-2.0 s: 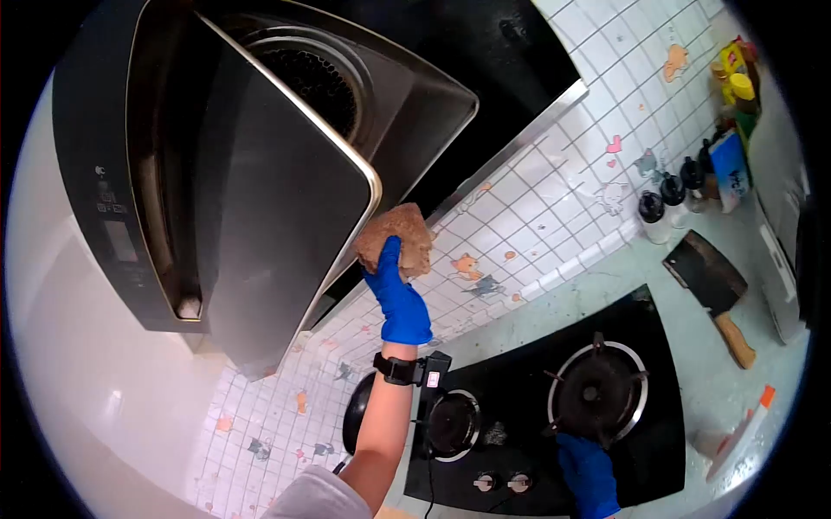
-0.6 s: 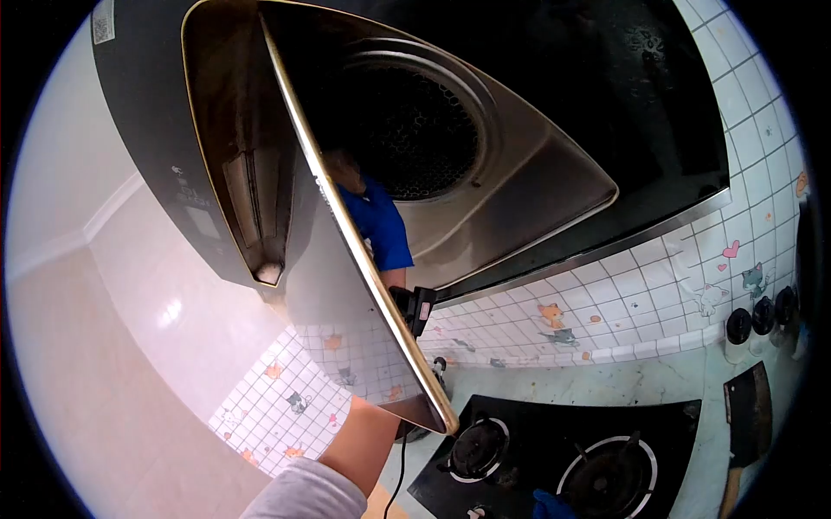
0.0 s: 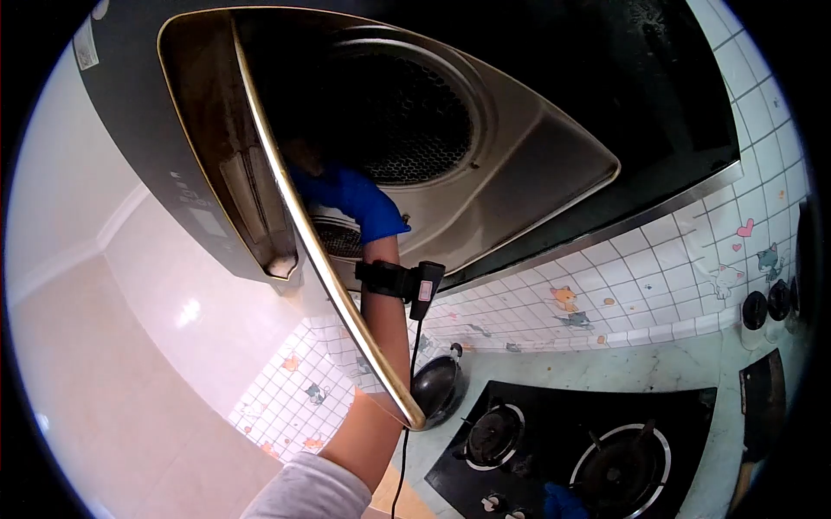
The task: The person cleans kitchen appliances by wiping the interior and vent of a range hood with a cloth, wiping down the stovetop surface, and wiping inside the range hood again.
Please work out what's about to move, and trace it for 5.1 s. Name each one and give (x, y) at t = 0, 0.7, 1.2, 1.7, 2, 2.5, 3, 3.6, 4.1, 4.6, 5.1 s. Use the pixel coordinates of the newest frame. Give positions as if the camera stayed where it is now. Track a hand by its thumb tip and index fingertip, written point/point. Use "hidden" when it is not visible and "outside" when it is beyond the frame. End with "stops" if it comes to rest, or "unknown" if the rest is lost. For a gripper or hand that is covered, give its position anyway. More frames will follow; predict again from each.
brown cleaning cloth: (305, 157) (346, 160) (440, 188) (345, 139) (390, 107) (499, 177) (450, 128) (466, 122) (442, 118) (447, 124) (442, 112)
left hand: (329, 171)/(308, 168) (358, 176)/(328, 164) (441, 212)/(424, 191) (355, 148)/(342, 139) (414, 124)/(377, 106) (459, 176)/(451, 156) (449, 145)/(437, 128) (457, 134)/(445, 117) (433, 137)/(415, 117) (432, 145)/(416, 128) (420, 130)/(409, 113)
right hand: (558, 500)/(558, 484) (559, 510)/(562, 494) (558, 518)/(560, 507) (556, 512)/(559, 499) (567, 511)/(570, 498) outside/(563, 508) (560, 515)/(565, 502) (565, 512)/(570, 497) (567, 514)/(569, 501) (551, 506)/(555, 492) (549, 502)/(552, 486)

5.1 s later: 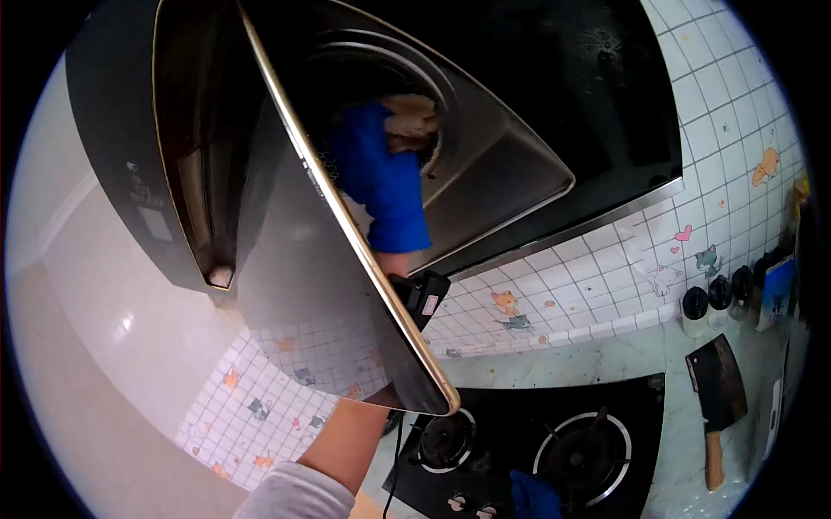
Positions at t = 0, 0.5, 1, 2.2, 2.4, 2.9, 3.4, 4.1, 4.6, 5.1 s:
brown cleaning cloth: (408, 122) (418, 190) (584, 408) (583, 435) (587, 438) (594, 443) (605, 446) (602, 445) stops
left hand: (384, 138)/(377, 120) (387, 205)/(389, 191) (571, 386)/(603, 362) (387, 142)/(380, 135) (389, 139)/(379, 131) (392, 131)/(375, 125) (391, 132)/(381, 125) (393, 131)/(375, 120) (394, 136)/(373, 120) (389, 137)/(381, 128)
right hand: (523, 489)/(522, 474) (524, 495)/(528, 472) (588, 413)/(609, 387) (592, 432)/(609, 412) (601, 436)/(616, 416) (611, 441)/(625, 419) (620, 446)/(636, 423) (615, 443)/(625, 424) (619, 438)/(634, 420) (618, 439)/(631, 419)

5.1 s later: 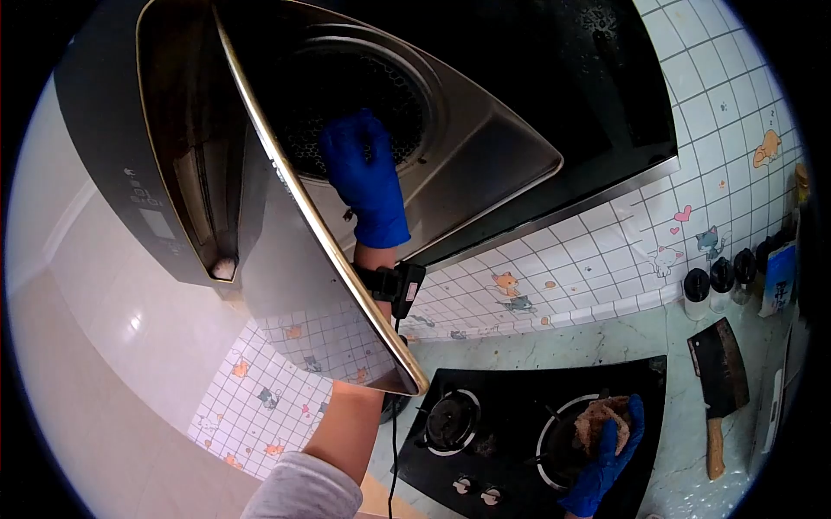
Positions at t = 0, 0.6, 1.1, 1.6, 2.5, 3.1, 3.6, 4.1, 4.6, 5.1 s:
brown cleaning cloth: (602, 423) (597, 426) (606, 428) (609, 430) (601, 434) (603, 439) (595, 444) (561, 455) (554, 465) (586, 416)
left hand: (374, 125)/(365, 117) (377, 119)/(368, 114) (377, 122)/(366, 114) (377, 121)/(367, 115) (380, 163)/(372, 161) (384, 144)/(377, 128) (411, 164)/(424, 156) (459, 227)/(470, 213) (503, 268)/(516, 266) (556, 360)/(576, 322)
right hand: (615, 423)/(630, 403) (608, 426)/(624, 411) (619, 428)/(635, 408) (627, 429)/(641, 409) (616, 432)/(631, 411) (616, 441)/(632, 418) (605, 444)/(624, 424) (567, 462)/(598, 442) (553, 469)/(600, 448) (606, 438)/(633, 386)

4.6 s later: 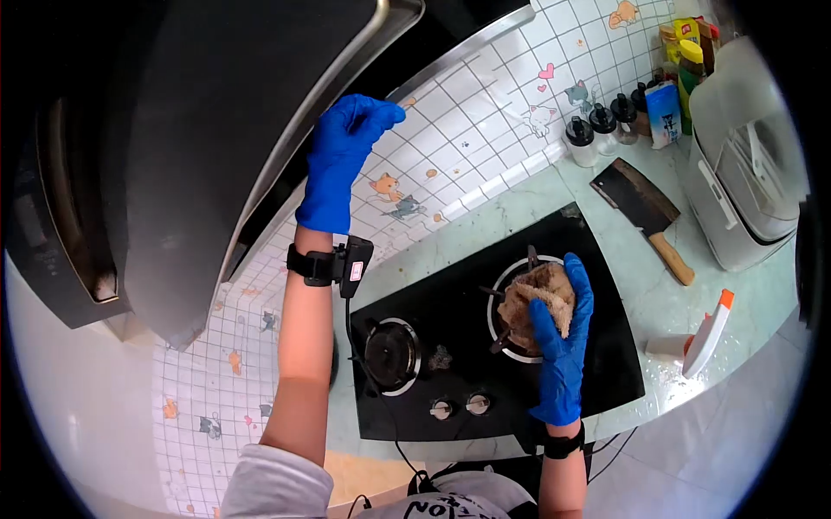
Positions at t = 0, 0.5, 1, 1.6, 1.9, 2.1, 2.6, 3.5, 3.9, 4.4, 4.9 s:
brown cleaning cloth: (535, 305) (541, 224) (523, 202) (510, 208) (501, 180) (393, 142) (191, 44) (283, 59) (232, 34) (503, 175) (527, 187)
left hand: (385, 116)/(398, 112) (479, 179)/(482, 139) (526, 222)/(509, 149) (486, 217)/(486, 188) (514, 222)/(493, 194) (395, 154)/(368, 148) (205, 33)/(169, 40) (279, 57)/(276, 56) (239, 37)/(220, 28) (484, 183)/(486, 148) (263, 42)/(246, 39)
right hand: (538, 306)/(571, 267) (579, 225)/(569, 186) (547, 206)/(565, 161) (521, 219)/(536, 192) (513, 196)/(533, 176) (514, 220)/(529, 187) (513, 249)/(516, 224) (520, 271)/(525, 249) (509, 280)/(510, 256) (498, 186)/(514, 151) (540, 200)/(555, 183)

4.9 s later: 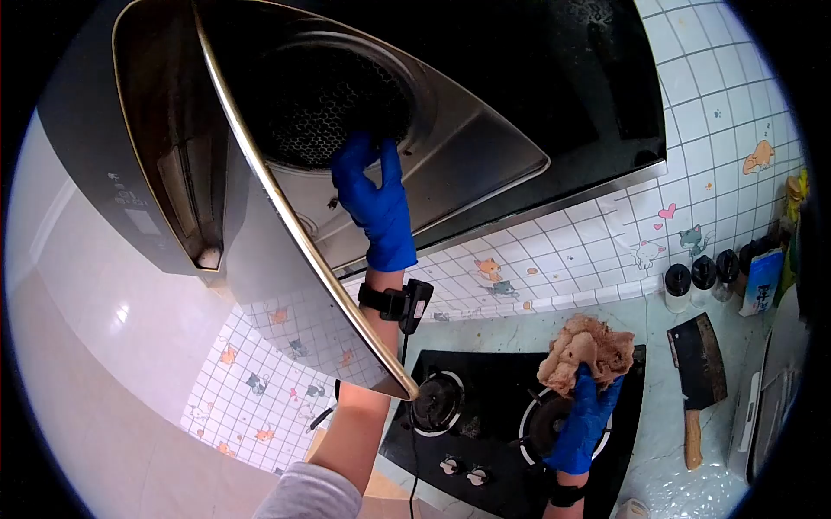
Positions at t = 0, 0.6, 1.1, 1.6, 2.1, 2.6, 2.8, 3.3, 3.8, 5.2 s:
brown cleaning cloth: (586, 354) (593, 356) (603, 360) (601, 366) (599, 373) (598, 378) (597, 379) (604, 375) (596, 371) (608, 368)
left hand: (387, 147)/(370, 141) (384, 134)/(373, 133) (383, 132)/(377, 137) (367, 156)/(355, 154) (486, 283)/(492, 276) (486, 293)/(491, 289) (483, 289)/(491, 285) (486, 285)/(498, 272) (413, 199)/(418, 190) (385, 142)/(379, 132)
right hand: (585, 375)/(614, 355) (592, 376)/(618, 360) (601, 382)/(625, 364) unknown

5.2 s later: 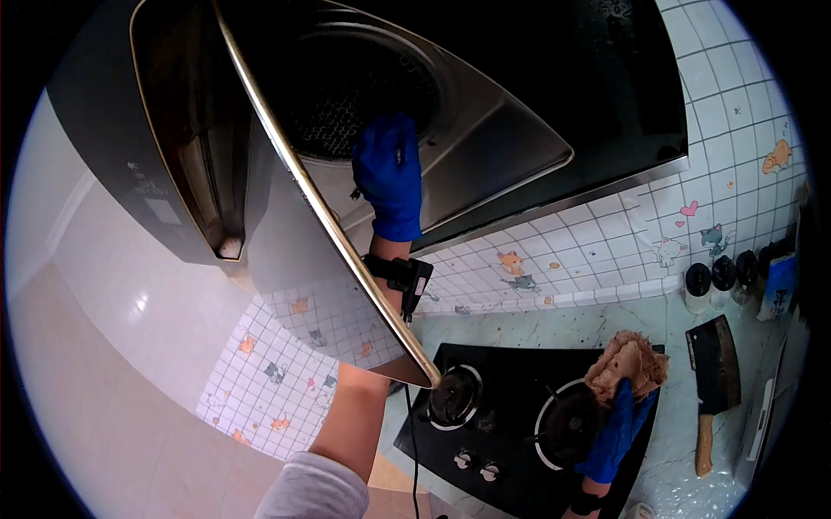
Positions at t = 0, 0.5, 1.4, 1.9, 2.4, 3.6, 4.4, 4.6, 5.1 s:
brown cleaning cloth: (627, 367) (626, 366) (632, 381) (623, 396) (633, 404) outside outside outside (637, 507)
white spray bottle with orange nozzle: (640, 513) (640, 513) (640, 513) (640, 513) (640, 513) (640, 513) outside hidden hidden
left hand: (409, 131)/(402, 121) (411, 126)/(402, 121) (405, 169)/(414, 160) (462, 232)/(471, 224) (484, 257)/(496, 254) (494, 303)/(496, 302) (462, 312)/(469, 308) (469, 313)/(481, 310) (504, 334)/(533, 349)
right hand: (629, 387)/(644, 371) (629, 386)/(643, 371) (637, 405)/(653, 383) (624, 421)/(645, 397) (630, 429)/(650, 406) outside outside outside outside/(665, 483)

